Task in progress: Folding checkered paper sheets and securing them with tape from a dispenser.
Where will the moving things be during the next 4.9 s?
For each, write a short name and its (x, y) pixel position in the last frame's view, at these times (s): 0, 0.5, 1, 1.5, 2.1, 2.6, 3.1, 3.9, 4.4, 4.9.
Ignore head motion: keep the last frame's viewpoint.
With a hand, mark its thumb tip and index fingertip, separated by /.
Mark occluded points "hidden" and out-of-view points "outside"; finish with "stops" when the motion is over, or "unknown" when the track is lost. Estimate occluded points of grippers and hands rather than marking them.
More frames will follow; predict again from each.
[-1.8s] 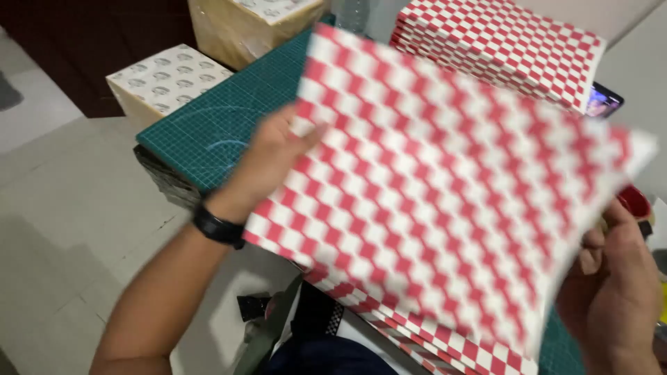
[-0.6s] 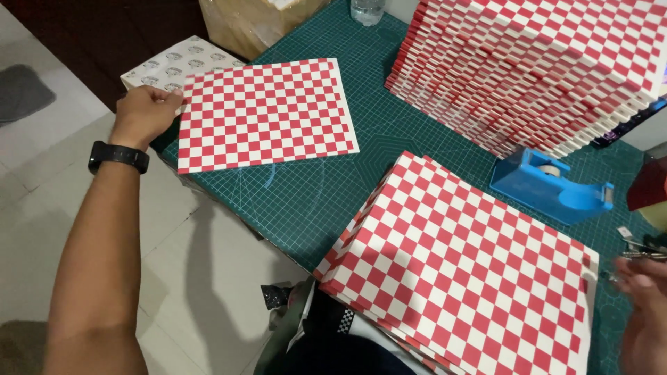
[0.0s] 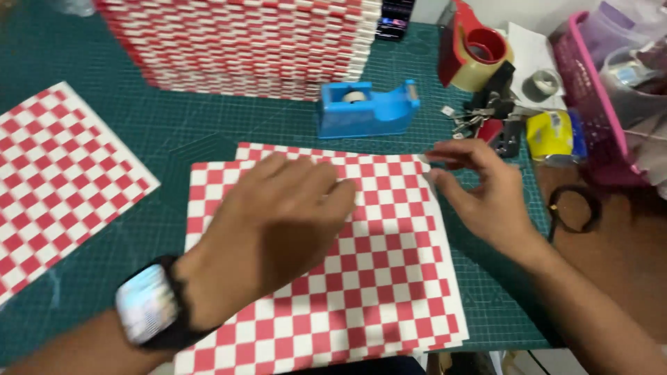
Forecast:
thin stack of red-and-white checkered paper sheets: (321, 260) (314, 237) (312, 226) (311, 228) (306, 228) stops
left hand: (309, 190)/(322, 215) (396, 173)/(392, 151) (375, 171)/(377, 172) (368, 165)/(371, 175) (374, 173)/(378, 178) (368, 183)/(376, 185) (370, 175)/(377, 180) (375, 167)/(381, 177) (372, 163)/(379, 175) (369, 170)/(377, 176)
right hand: (433, 172)/(437, 149) (425, 182)/(433, 155) (455, 176)/(450, 166) (425, 203)/(446, 171) (431, 190)/(448, 169) (423, 181)/(436, 157) (422, 187)/(439, 162) (420, 182)/(433, 158) (417, 184)/(427, 161) (418, 187)/(433, 161)

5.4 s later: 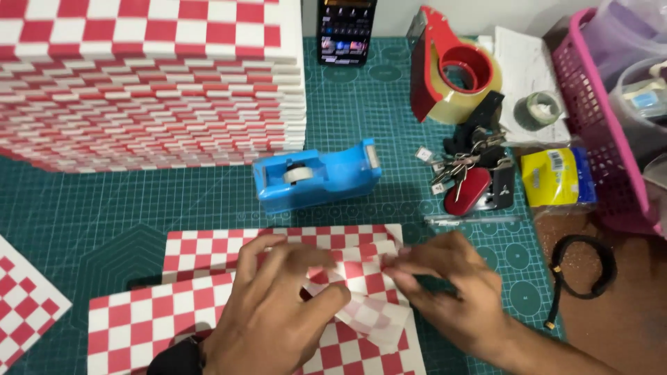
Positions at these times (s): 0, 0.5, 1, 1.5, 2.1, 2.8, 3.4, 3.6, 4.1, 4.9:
right hand: (388, 281)/(404, 257) (388, 278)/(395, 254) (387, 278)/(396, 255) (390, 283)/(402, 264) (388, 282)/(401, 259) (398, 309)/(425, 284) (391, 296)/(409, 279) (404, 291)/(416, 268) (418, 297)/(426, 283) (392, 281)/(398, 260)

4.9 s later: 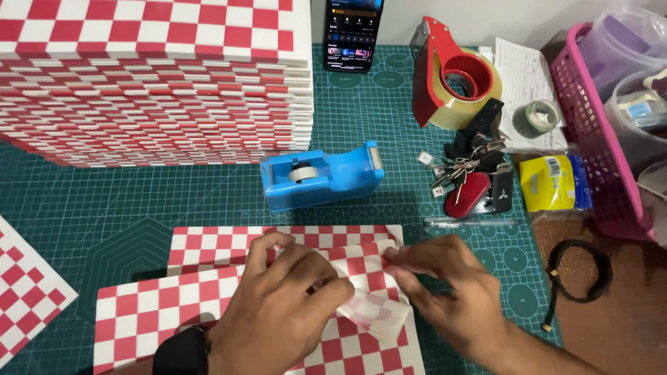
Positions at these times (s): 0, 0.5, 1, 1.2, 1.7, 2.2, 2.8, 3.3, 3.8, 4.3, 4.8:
thin stack of red-and-white checkered paper sheets: (261, 335) (261, 338) (260, 339) (260, 338) (263, 339) (262, 344) (258, 337) (251, 292) (247, 274) (250, 288) (249, 303)
left hand: (322, 276)/(333, 298) (327, 280)/(335, 298) (329, 281)/(336, 296) (320, 280)/(339, 286) (320, 281)/(336, 291) (328, 282)/(336, 294) (332, 277)/(338, 289) (321, 269)/(330, 294) (333, 249)/(325, 265) (350, 280)/(333, 284) (332, 272)/(337, 291)
right hand: (394, 280)/(400, 259) (397, 278)/(399, 255) (410, 274)/(420, 257) (394, 277)/(398, 254) (407, 280)/(418, 253) (403, 301)/(420, 286) (403, 289)/(420, 272) (386, 266)/(395, 255) (385, 260)/(395, 238) (396, 271)/(413, 246) (392, 288)/(408, 270)

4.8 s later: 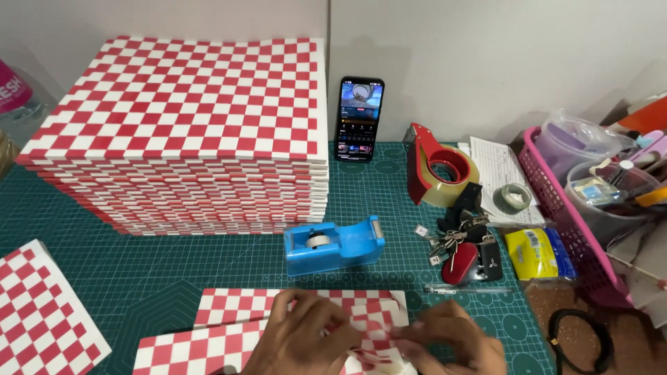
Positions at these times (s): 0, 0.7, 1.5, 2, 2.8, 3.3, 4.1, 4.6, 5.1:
thin stack of red-and-white checkered paper sheets: (271, 353) (275, 374) outside stops
left hand: (343, 327)/(347, 343) (345, 333)/(348, 344) (337, 330)/(343, 347) (332, 330)/(343, 348) (341, 338)/(351, 345) (339, 333)/(350, 345) (329, 335)/(347, 344) (344, 340)/(355, 345) (340, 330)/(347, 345)
right hand: (397, 343)/(410, 326) (403, 347)/(418, 333) (407, 333)/(417, 314) (394, 336)/(410, 314) (396, 342)/(413, 315) (402, 343)/(413, 309) (412, 335)/(420, 318) (397, 345)/(408, 321) (408, 332)/(412, 311)

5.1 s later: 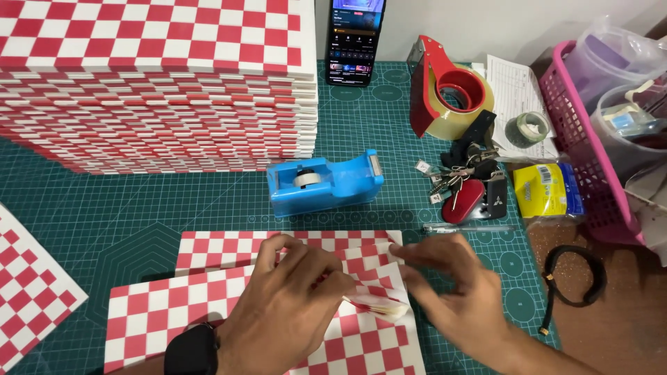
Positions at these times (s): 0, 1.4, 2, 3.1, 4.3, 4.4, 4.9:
right hand: (406, 275)/(411, 254) (392, 283)/(406, 265) (391, 276)/(401, 258) stops

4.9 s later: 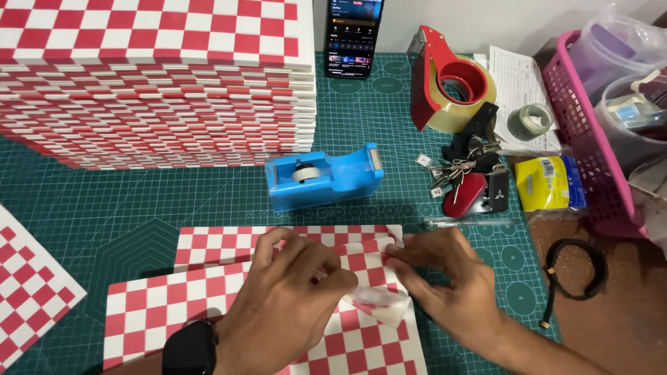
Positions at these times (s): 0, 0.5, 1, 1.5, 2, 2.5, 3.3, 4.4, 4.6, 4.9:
right hand: (394, 272)/(409, 246) (393, 270)/(408, 246) (396, 273)/(404, 249) (401, 280)/(420, 258) (397, 282)/(419, 264) (393, 268)/(405, 252) (395, 273)/(411, 263) (395, 268)/(403, 251) (394, 267)/(405, 252) (414, 281)/(417, 270)

